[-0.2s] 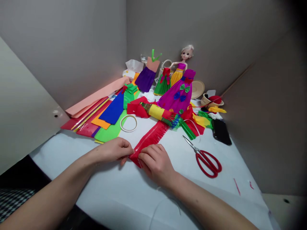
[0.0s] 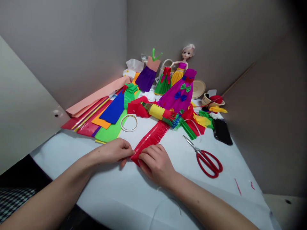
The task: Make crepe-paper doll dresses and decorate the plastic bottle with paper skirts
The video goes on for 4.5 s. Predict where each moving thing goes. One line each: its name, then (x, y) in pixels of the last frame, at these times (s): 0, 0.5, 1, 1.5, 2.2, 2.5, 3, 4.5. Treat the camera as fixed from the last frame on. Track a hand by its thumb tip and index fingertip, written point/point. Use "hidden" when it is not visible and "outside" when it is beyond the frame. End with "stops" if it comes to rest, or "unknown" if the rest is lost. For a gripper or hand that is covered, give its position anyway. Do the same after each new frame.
green plastic bottle with yellow band and paper fringe: (160, 113) (160, 113) (160, 113) (160, 113) (162, 114) (163, 114) (163, 115) (161, 121)
left hand: (132, 153)/(124, 161) (134, 153)/(126, 161) (138, 151)/(129, 161) (135, 147)/(125, 157) (156, 112)/(158, 109) (161, 116)/(168, 107) (159, 119)/(165, 112) (156, 122)/(162, 119)
right hand: (140, 159)/(139, 159) (137, 166)/(138, 155) (140, 158)/(139, 158) (138, 162)/(139, 164) (140, 165)/(141, 168) stops

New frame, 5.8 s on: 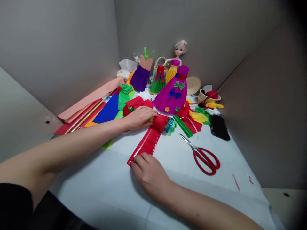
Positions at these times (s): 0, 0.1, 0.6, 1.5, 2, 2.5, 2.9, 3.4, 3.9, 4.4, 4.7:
green plastic bottle with yellow band and paper fringe: (155, 121) (155, 121) (155, 123) (154, 125) (153, 126) (153, 128) (152, 128) (151, 129) (151, 130) (150, 132) (149, 132)
left hand: (152, 123)/(158, 117) (152, 123)/(158, 118) (151, 125)/(156, 121) (150, 125)/(154, 126) (150, 126)/(157, 121) (150, 129)/(156, 125) (148, 130)/(155, 127) (145, 133)/(153, 130) (144, 130)/(154, 126) (142, 133)/(153, 131) (141, 135)/(152, 133)

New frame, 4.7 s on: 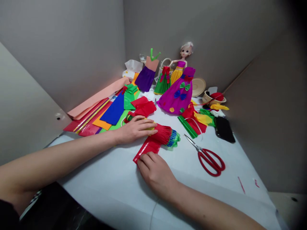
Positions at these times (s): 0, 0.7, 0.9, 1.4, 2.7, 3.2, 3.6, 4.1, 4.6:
green plastic bottle with yellow band and paper fringe: (155, 132) (152, 135) (152, 135) (152, 136) (149, 139) (148, 139) (148, 139) (148, 139) (146, 147)
red fringed crepe-paper strip: (153, 144) (152, 145) (152, 145) (152, 146) (148, 153) (148, 152) (148, 152) (148, 151) (146, 155)
loose red crepe-paper piece: (140, 110) (140, 110) (140, 110) (140, 110) (140, 110) (133, 119) (134, 118) (132, 108) (129, 107)
left hand: (146, 134)/(158, 133) (143, 140)/(153, 140) (147, 136)/(155, 136) (148, 135)/(156, 135) (139, 147)/(149, 147) (126, 133)/(128, 131) (123, 119)/(127, 120) (125, 104)/(126, 96) (147, 144)/(152, 141)
right hand: (140, 165)/(139, 164) (140, 165)/(139, 164) (140, 165)/(139, 164) (140, 165)/(138, 163) (154, 147)/(155, 138) (154, 147)/(155, 138) (154, 147)/(155, 138) (154, 147)/(154, 139) (149, 155)/(149, 148)

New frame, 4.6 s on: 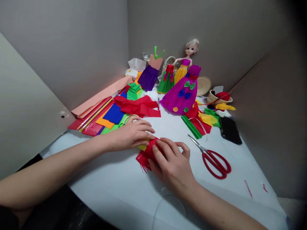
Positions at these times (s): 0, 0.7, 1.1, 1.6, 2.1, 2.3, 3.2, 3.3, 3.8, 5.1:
green plastic bottle with yellow band and paper fringe: (149, 146) (146, 154) (144, 156) (166, 128) (159, 131) (160, 132) (164, 140) (164, 139) (160, 149) (154, 141)
red fringed crepe-paper strip: (149, 155) (153, 158) (154, 161) (173, 137) (166, 141) (165, 142) (170, 151) (169, 149) (161, 155) (155, 148)
left hand: (150, 143)/(155, 140) (140, 155)/(143, 159) (137, 161)/(142, 167) (154, 127)/(150, 122) (158, 126)/(158, 117) (160, 129)/(158, 119) (160, 133)/(163, 126) (158, 131)/(162, 125) (156, 132)/(162, 131) (157, 135)/(155, 119)
right hand: (153, 155)/(152, 147) (159, 158)/(160, 147) (152, 172)/(152, 150) (172, 146)/(179, 129) (172, 152)/(177, 134) (170, 156)/(169, 142) (182, 142)/(171, 132) (184, 141)/(172, 131) (171, 140)/(166, 139) (168, 140)/(166, 138)

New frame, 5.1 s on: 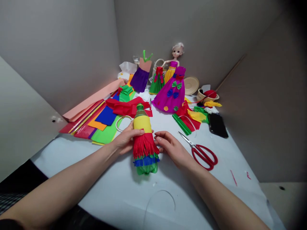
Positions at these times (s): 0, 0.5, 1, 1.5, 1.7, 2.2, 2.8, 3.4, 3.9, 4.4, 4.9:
green plastic bottle with yellow band and paper fringe: (144, 139) (144, 138) (154, 144) (174, 134) (171, 135) (162, 139) (156, 151) (142, 127) (147, 143) stops
red fringed crepe-paper strip: (145, 145) (144, 143) (153, 154) (175, 136) (172, 136) (162, 144) (159, 158) (147, 137) (147, 145) stops
left hand: (145, 133)/(144, 119) (143, 129)/(147, 121) (149, 130)/(149, 120) (148, 133)/(154, 129) (149, 133)/(154, 129) (154, 141)/(153, 134) (150, 146)/(159, 138) (146, 125)/(143, 118) (148, 130)/(153, 134) (147, 128)/(153, 134) (151, 130)/(152, 131)
right hand: (156, 137)/(155, 136) (157, 136)/(154, 136) (156, 142)/(150, 137) (181, 127)/(160, 125) (178, 129)/(160, 125) (168, 133)/(156, 134) (162, 140)/(150, 144) (155, 142)/(159, 134) (162, 138)/(162, 138) (165, 138)/(165, 132) (158, 151)/(152, 135)

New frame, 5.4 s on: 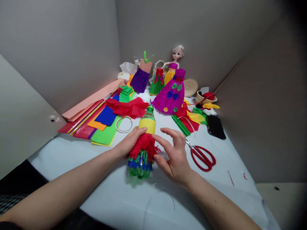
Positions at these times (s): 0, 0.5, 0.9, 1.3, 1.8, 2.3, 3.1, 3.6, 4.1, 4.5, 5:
green plastic bottle with yellow band and paper fringe: (144, 142) (146, 141) (147, 142) (147, 142) (146, 140) (153, 140) (146, 141) (146, 142) (150, 143) (154, 141) (162, 134)
red fringed crepe-paper strip: (143, 146) (147, 148) (147, 151) (145, 153) (147, 149) (154, 145) (147, 148) (146, 149) (151, 156) (154, 155) (160, 145)
left hand: (147, 128)/(148, 132) (151, 130)/(152, 130) (153, 133)/(153, 130) (155, 136)/(153, 133) (152, 132)/(150, 129) (146, 127)/(151, 127) (146, 127)/(150, 125) (149, 129)/(150, 127) (153, 135)/(152, 128) (152, 133)/(153, 129) (151, 135)/(146, 135)
right hand: (153, 156)/(151, 138) (157, 161)/(151, 140) (156, 163)/(149, 141) (147, 172)/(145, 149) (157, 150)/(157, 132) (159, 141)/(155, 135) (164, 152)/(157, 133) (151, 177)/(145, 155) (158, 140)/(155, 135) (159, 141)/(156, 134) (166, 135)/(162, 128)

